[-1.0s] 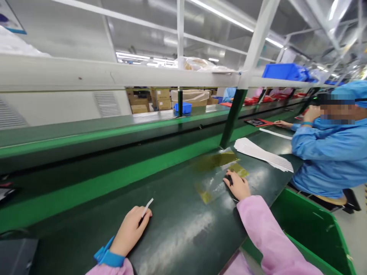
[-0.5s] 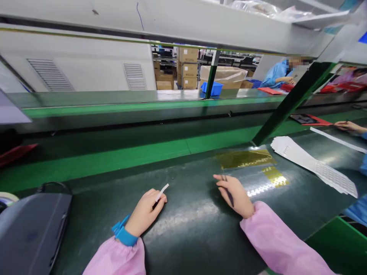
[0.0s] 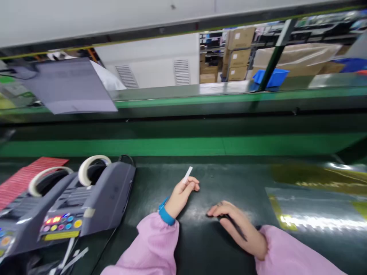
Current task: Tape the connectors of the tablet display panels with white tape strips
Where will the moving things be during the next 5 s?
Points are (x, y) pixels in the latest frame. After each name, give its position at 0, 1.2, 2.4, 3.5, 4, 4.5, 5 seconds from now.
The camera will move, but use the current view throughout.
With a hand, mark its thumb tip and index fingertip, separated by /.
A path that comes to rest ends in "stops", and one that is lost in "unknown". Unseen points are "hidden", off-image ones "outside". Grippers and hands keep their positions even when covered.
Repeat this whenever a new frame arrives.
black tweezers: (234, 225) (228, 188) stops
left hand: (195, 182)/(196, 184) (191, 178)/(191, 181) (191, 179)/(188, 189) stops
right hand: (221, 219)/(212, 217) (233, 182)/(229, 186) stops

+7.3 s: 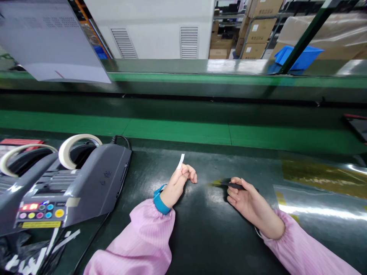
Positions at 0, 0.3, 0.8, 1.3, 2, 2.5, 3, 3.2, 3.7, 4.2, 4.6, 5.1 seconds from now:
white tape strip: (181, 160) (181, 160) (182, 161) (183, 161) (184, 161) (190, 163) (190, 162) (190, 163) (171, 158) (159, 154) (150, 151) (183, 187)
black tweezers: (236, 186) (236, 186) (236, 186) (236, 186) (236, 186) (305, 159) (264, 154) (248, 153) (213, 149) (234, 161) (250, 198) (227, 199)
small yellow tape piece: (216, 183) (216, 183) (216, 183) (216, 183) (216, 183) hidden hidden hidden (214, 129) (216, 158) (218, 192) (196, 198)
tablet display panel: (359, 126) (359, 126) (359, 126) (359, 126) (359, 126) (359, 126) (331, 123) (323, 124) (218, 148) (203, 173) (197, 171) (198, 168)
pink bubble wrap sleeve: hidden hidden (355, 133) (355, 133) (355, 133) (355, 133) (346, 127) (339, 129) (233, 155) (216, 190) (202, 189) (201, 187)
left hand: (191, 170)/(184, 177) (189, 169)/(185, 177) (190, 170)/(185, 177) (191, 170)/(185, 178) (192, 172)/(185, 179) (195, 171)/(196, 182) (196, 172)/(197, 182) (196, 171)/(197, 181) (180, 163)/(177, 150) (179, 165)/(170, 146) (174, 156)/(159, 142) (185, 194)/(196, 188)
right hand: (239, 178)/(234, 183) (240, 179)/(234, 183) (239, 178)/(234, 183) (240, 179)/(234, 183) (238, 178)/(233, 183) (292, 156)/(288, 155) (325, 139)/(314, 140) (312, 133)/(305, 134) (212, 158)/(209, 163) (218, 162)/(232, 161) (267, 194)/(237, 190) (220, 195)/(225, 202)

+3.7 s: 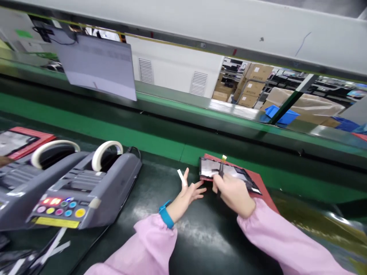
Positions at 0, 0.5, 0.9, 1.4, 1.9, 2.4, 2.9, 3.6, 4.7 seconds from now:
white tape strip: (182, 177) (171, 171) (164, 167) (193, 207) (195, 211) (194, 207) (194, 205) (194, 203) (196, 214)
black tweezers: (221, 176) (241, 189) (258, 225) (234, 227) (226, 230) (226, 231) (227, 230) (226, 230) (240, 209)
small yellow tape piece: (224, 158) (226, 184) (229, 215) (204, 221) (200, 219) stops
tablet display panel: (229, 175) (211, 197) (202, 195) stops
pink bubble wrap sleeve: (241, 183) (222, 216) (205, 215) stops
left hand: (193, 182)/(186, 170) (189, 184)/(181, 165) (185, 176)/(172, 160) (195, 215)/(205, 210) (194, 216)/(204, 210) (194, 214)/(204, 207) (194, 213)/(204, 207) (194, 213)/(203, 208) (199, 224)/(204, 219)
right hand: (219, 183)/(216, 188) (227, 188)/(238, 189) (273, 221)/(244, 217) (227, 221)/(230, 231) (218, 226)/(223, 234) (218, 227)/(222, 234) (218, 226)/(223, 234) (217, 226)/(222, 234) (230, 209)/(229, 208)

